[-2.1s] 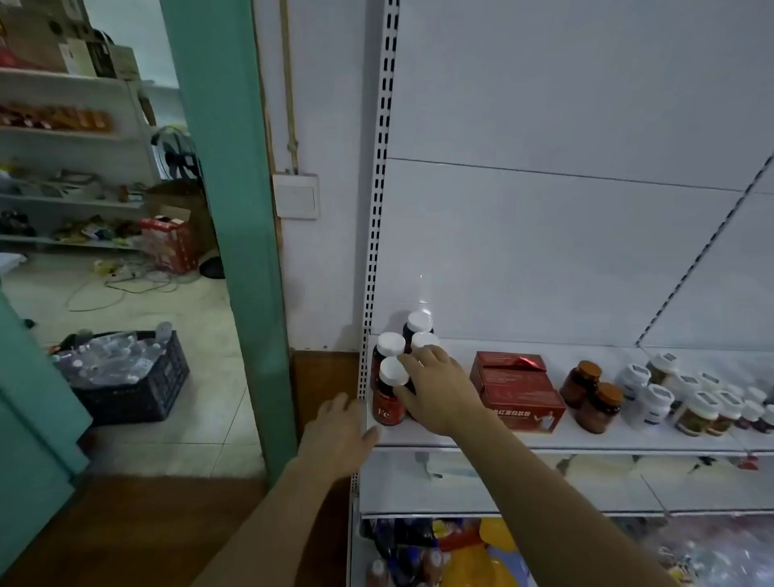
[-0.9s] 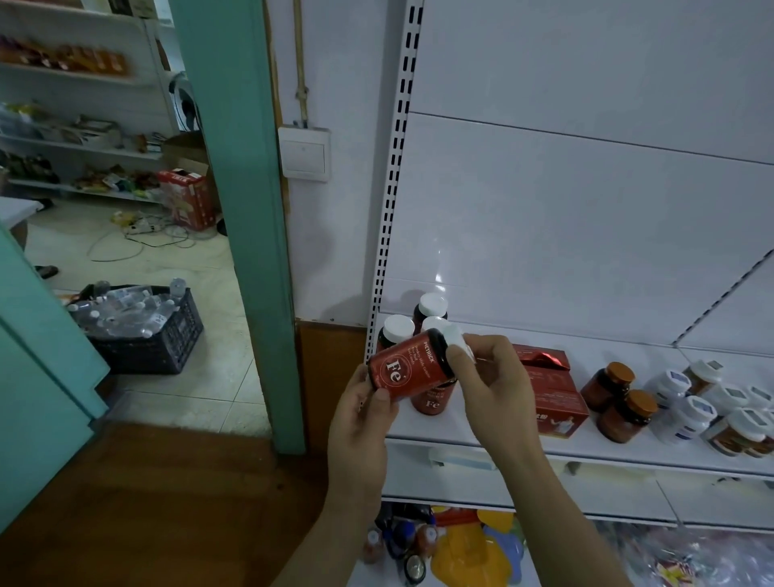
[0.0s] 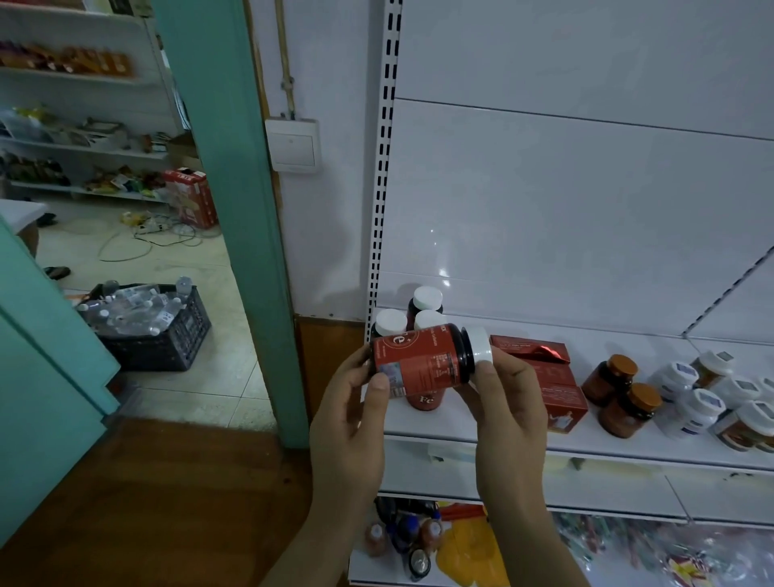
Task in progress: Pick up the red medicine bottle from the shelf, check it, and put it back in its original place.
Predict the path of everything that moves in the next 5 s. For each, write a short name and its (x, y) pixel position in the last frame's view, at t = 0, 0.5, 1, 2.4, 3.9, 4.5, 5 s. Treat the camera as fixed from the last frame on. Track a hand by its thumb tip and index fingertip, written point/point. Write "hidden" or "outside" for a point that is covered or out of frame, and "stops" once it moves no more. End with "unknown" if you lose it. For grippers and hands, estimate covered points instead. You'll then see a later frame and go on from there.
red medicine bottle with white cap: (428, 358) (431, 356) (399, 353) (405, 342) (405, 340) (388, 353) (379, 366)
left hand: (380, 381)/(378, 354) (394, 383)/(382, 347) (360, 377)/(355, 342) (366, 357)/(368, 351) (428, 370)/(382, 323) (386, 404)/(363, 376) (379, 425)/(373, 391)
right hand: (486, 365)/(477, 353) (486, 363)/(479, 352) (457, 359)/(458, 352) (461, 350)/(462, 343) (466, 372)/(447, 365) (410, 352)/(424, 335) (391, 370)/(403, 354)

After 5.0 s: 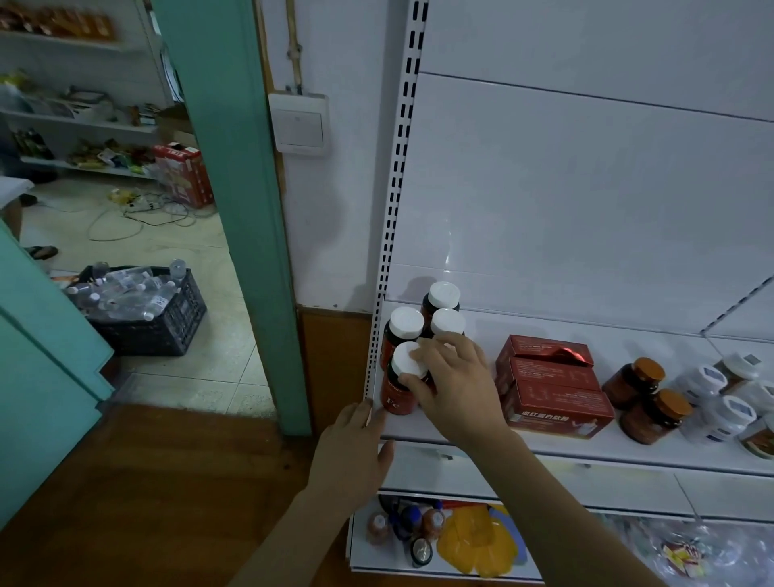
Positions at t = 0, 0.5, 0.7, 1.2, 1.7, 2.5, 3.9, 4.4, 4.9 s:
red medicine bottle with white cap: (403, 380) (426, 385) stops
red medicine bottle with white cap: (447, 401) (447, 401) (447, 378) (484, 375) (525, 390) (521, 380) (489, 360) (488, 364) (471, 368)
left hand: (393, 432)/(385, 394) (387, 429)/(385, 401) (388, 427)/(387, 403) (418, 422)/(414, 416) (460, 400)/(450, 377) (456, 395)/(441, 351) (427, 372)/(422, 345) (428, 372)/(426, 351) (416, 368)/(417, 369)
right hand: (408, 376)/(420, 358) (463, 359)/(467, 337) (452, 376)/(459, 359) (489, 355)/(503, 342) (551, 367)/(547, 365) (556, 378)/(553, 368) (526, 370)/(525, 358) (539, 376)/(528, 363) (524, 374)/(517, 362)

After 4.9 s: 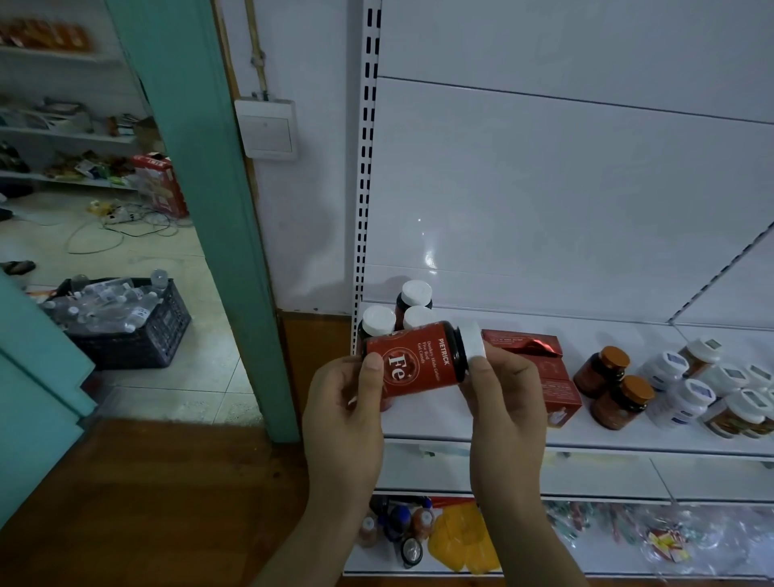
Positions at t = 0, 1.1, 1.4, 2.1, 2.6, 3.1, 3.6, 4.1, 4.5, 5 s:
red medicine bottle with white cap: (422, 357) (447, 367) (444, 366) (452, 363) (422, 377) stops
red medicine bottle with white cap: (376, 324) (376, 324) (376, 324) (376, 324) (376, 324) (376, 324) (365, 335) (370, 289) (388, 302) (414, 295)
left hand: (376, 362)/(380, 363) (392, 370)/(396, 354) (441, 387)/(391, 337) (419, 414)/(385, 374) (388, 441)/(359, 404) (376, 447)/(361, 401) (370, 443)/(361, 402) (353, 412)/(353, 408) (353, 335)/(363, 319) (356, 330)/(359, 318)
right hand: (481, 362)/(477, 352) (501, 376)/(505, 365) (493, 383)/(476, 380) (481, 340)/(496, 341) (429, 374)/(442, 361) (417, 335)/(421, 324) (367, 327)/(375, 310) (387, 274)/(397, 259) (452, 266)/(457, 274) (474, 302)/(476, 278)

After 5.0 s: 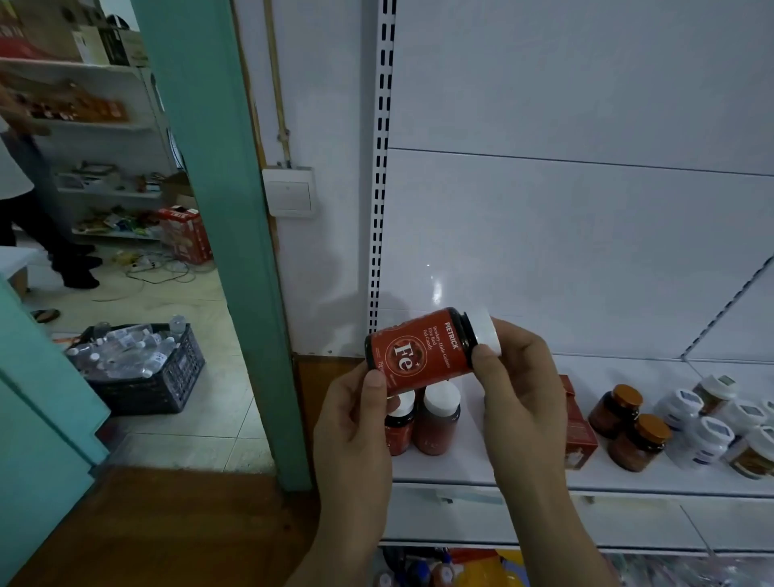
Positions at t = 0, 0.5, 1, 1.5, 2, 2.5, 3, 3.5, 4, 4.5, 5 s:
red medicine bottle with white cap: (431, 347) (431, 342) (433, 341) (433, 340) (437, 342) (428, 343) (434, 350) (443, 356) (447, 369) (450, 380) (397, 328)
left hand: (377, 375)/(378, 363) (385, 376)/(375, 353) (384, 371)/(381, 340) (384, 369)/(378, 341) (386, 368)/(380, 348) (382, 367)/(375, 350) (377, 368)/(386, 358) (384, 373)/(399, 367) (466, 389)/(402, 335) (430, 410)/(392, 355) (397, 457)/(373, 434)
right hand: (483, 347)/(483, 325) (493, 346)/(486, 330) (487, 348)/(486, 338) (493, 341)/(483, 331) (495, 349)/(489, 328) (486, 345)/(477, 333) (444, 348)/(494, 327) (456, 367)/(491, 343) (486, 391)/(463, 386) (499, 360)/(490, 373) (408, 307)/(420, 298)

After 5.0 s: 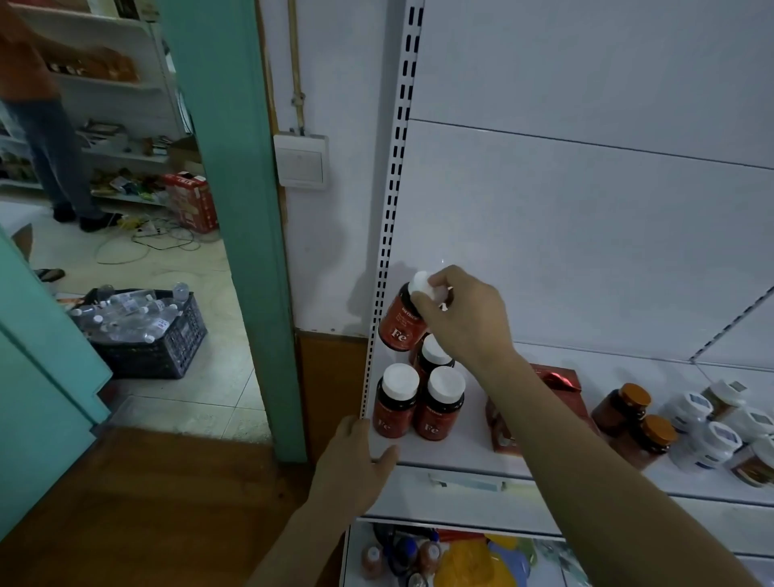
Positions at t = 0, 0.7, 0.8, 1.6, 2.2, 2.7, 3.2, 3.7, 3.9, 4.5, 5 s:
red medicine bottle with white cap: (410, 312) (390, 347) (390, 347) (407, 346) stops
red medicine bottle with white cap: (433, 355) hidden hidden (444, 342) (478, 354) (487, 369) (487, 359) (480, 351) (472, 353) (469, 348) (465, 353)
left hand: (397, 441)/(374, 417) (384, 439)/(382, 436) (382, 437)/(381, 437) (379, 435)/(371, 450) (443, 376)/(443, 364) (435, 381)/(429, 354) (434, 377)/(427, 344) (426, 364)/(427, 341) (423, 365)/(420, 340) (419, 359)/(413, 345) (418, 357)/(413, 351)
right hand: (419, 291)/(432, 282) (390, 345)/(401, 333) (399, 337)/(406, 330) (447, 319)/(456, 310) (537, 316)/(530, 318) (556, 373)/(545, 360) (561, 363)/(539, 356) (544, 365)/(535, 347) (542, 354)/(528, 350) (527, 358)/(523, 345) (524, 362)/(520, 346)

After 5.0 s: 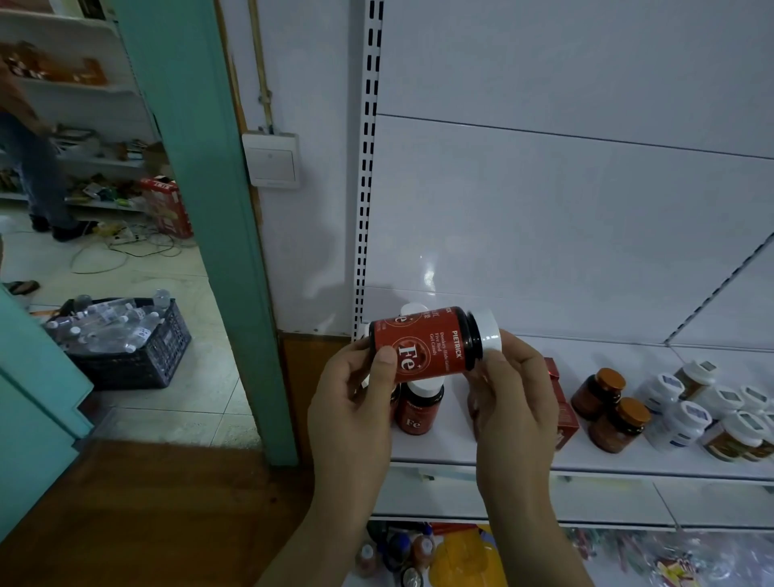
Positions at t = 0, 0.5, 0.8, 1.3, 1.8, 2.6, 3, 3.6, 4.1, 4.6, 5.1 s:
red medicine bottle with white cap: (433, 344) (439, 346) (444, 350) (451, 340) (439, 345) (448, 314) (423, 342) (417, 349) stops
red medicine bottle with white cap: (414, 309) (414, 309) (414, 309) (414, 309) (414, 309) (414, 309) (414, 309) (414, 309) (399, 312) (413, 289) (434, 288)
left hand: (388, 350)/(384, 345) (383, 352)/(387, 343) (393, 357)/(414, 362) (401, 352)/(407, 346) (452, 363)/(411, 308) (378, 410)/(364, 403) (376, 445)/(361, 422) (373, 438)/(367, 424) (365, 431)/(365, 432) (358, 425)/(361, 433) (366, 358)/(370, 351)
right hand: (494, 351)/(489, 335) (479, 342)/(505, 325) (445, 353)/(502, 327) (517, 339)/(519, 328) (485, 374)/(469, 369) (462, 299)/(476, 290) (426, 335)/(437, 323) (418, 342)/(424, 341) (409, 315)/(417, 309) (427, 279)/(439, 274) (485, 267)/(492, 272)

